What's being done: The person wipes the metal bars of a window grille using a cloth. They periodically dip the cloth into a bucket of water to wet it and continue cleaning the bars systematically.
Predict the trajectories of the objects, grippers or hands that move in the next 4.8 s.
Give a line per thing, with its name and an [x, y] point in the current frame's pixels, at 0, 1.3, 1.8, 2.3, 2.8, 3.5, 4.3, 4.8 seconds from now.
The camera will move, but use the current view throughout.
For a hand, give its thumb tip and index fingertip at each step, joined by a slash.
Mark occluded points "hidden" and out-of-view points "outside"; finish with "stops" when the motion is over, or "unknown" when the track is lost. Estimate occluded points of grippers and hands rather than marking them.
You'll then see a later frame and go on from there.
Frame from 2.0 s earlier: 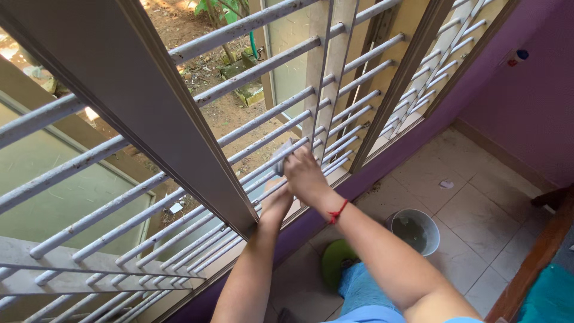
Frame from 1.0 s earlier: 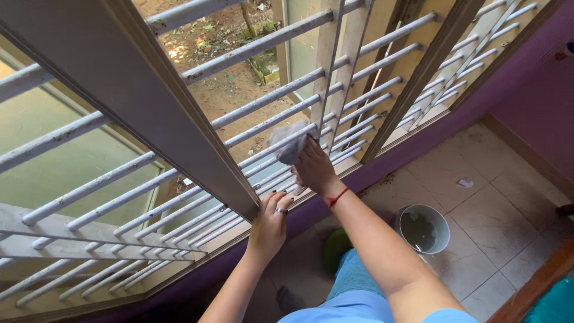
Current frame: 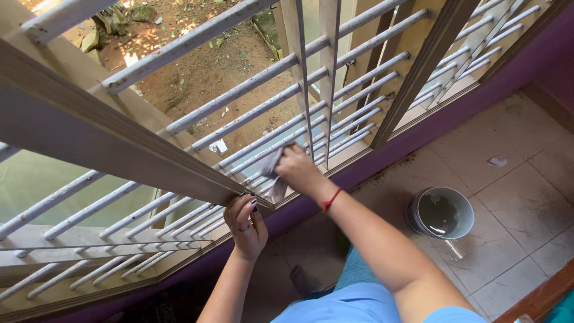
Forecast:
grey cleaning cloth: [276, 167] [254, 184] [250, 172] [243, 176] [240, 182] [236, 186] [248, 175] [253, 182]
left hand: [253, 208]/[253, 204] [221, 226]/[202, 211] [214, 221]/[202, 208] [178, 218]/[163, 215] [166, 214]/[151, 203] [219, 190]/[206, 177] [220, 206]/[227, 192] [230, 217]/[228, 205]
right hand: [282, 171]/[279, 168] [253, 208]/[243, 195] [237, 194]/[230, 174] [246, 205]/[234, 188] [249, 211]/[237, 194] [249, 211]/[235, 199] [255, 204]/[240, 178] [259, 219]/[253, 204]

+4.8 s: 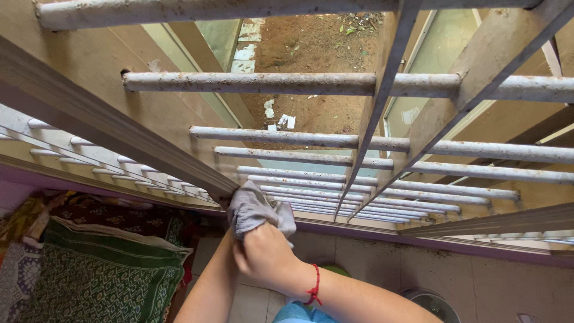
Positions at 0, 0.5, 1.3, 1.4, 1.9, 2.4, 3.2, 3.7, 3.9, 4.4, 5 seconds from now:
grey cleaning cloth: [256, 209] [252, 192] [249, 189] [249, 193] [237, 194] [237, 189] [213, 172] [199, 189] [200, 177] [195, 193] [170, 187]
left hand: [233, 203]/[239, 192] [244, 190]/[231, 175] [222, 203]/[200, 184] [218, 198]/[203, 179] [233, 199]/[204, 187] [104, 158]/[115, 144] [104, 170]/[111, 130] [110, 168]/[112, 135] [111, 168]/[114, 135] [106, 169]/[105, 133] [131, 162]/[120, 141]
right hand: [238, 243]/[242, 227] [254, 220]/[251, 214] [257, 212]/[254, 208] [250, 220]/[242, 211] [226, 224]/[227, 216] [241, 217]/[240, 215] [203, 202]/[214, 198] [185, 208]/[203, 200] [186, 209]/[196, 200] [193, 228]/[195, 219] [149, 226]/[156, 208]

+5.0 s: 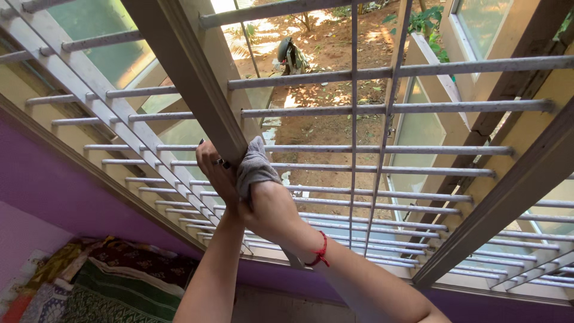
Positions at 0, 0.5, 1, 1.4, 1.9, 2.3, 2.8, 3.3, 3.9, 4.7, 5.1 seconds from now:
grey cleaning cloth: [256, 168] [250, 149] [297, 155] [281, 146] [339, 154] [340, 163] [357, 195] [349, 208] [284, 189] [337, 177] [359, 225]
left hand: [229, 155]/[224, 143] [236, 156]/[225, 143] [224, 157]/[223, 142] [230, 159]/[225, 142] [232, 163]/[220, 147] [349, 224]/[346, 216] [348, 241]/[351, 225] [313, 222]/[312, 210] [275, 211]/[269, 185] [312, 219]/[314, 195] [346, 240]/[346, 217]
right hand: [241, 194]/[245, 183] [235, 180]/[244, 172] [305, 168]/[303, 159] [275, 164]/[279, 159] [334, 174]/[334, 169] [328, 189]/[336, 182] [347, 223]/[344, 212] [371, 222]/[371, 201] [291, 171]/[291, 164] [344, 194]/[336, 170] [347, 241]/[377, 209]

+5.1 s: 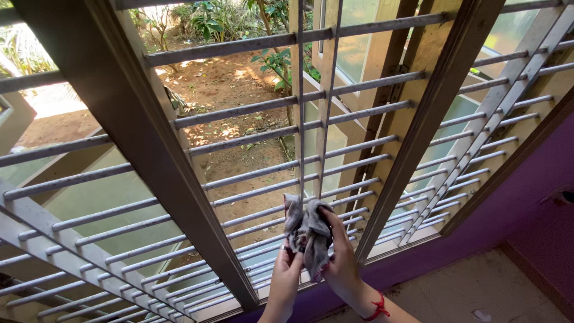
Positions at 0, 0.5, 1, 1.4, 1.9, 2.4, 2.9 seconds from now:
grey cleaning cloth: [309, 231] [301, 215] [305, 205] [303, 210] [323, 220] [327, 198] [322, 202]
left hand: [300, 251]/[292, 229] [297, 220]/[286, 196] [307, 227]/[297, 197] [304, 233]/[295, 199] [329, 244]/[315, 209] [325, 221]/[314, 190] [324, 222]/[314, 191]
right hand: [306, 250]/[322, 211] [297, 224]/[295, 188] [306, 231]/[306, 195] [308, 229]/[309, 192] [328, 247]/[330, 206] [327, 216]/[322, 184] [327, 215]/[319, 190]

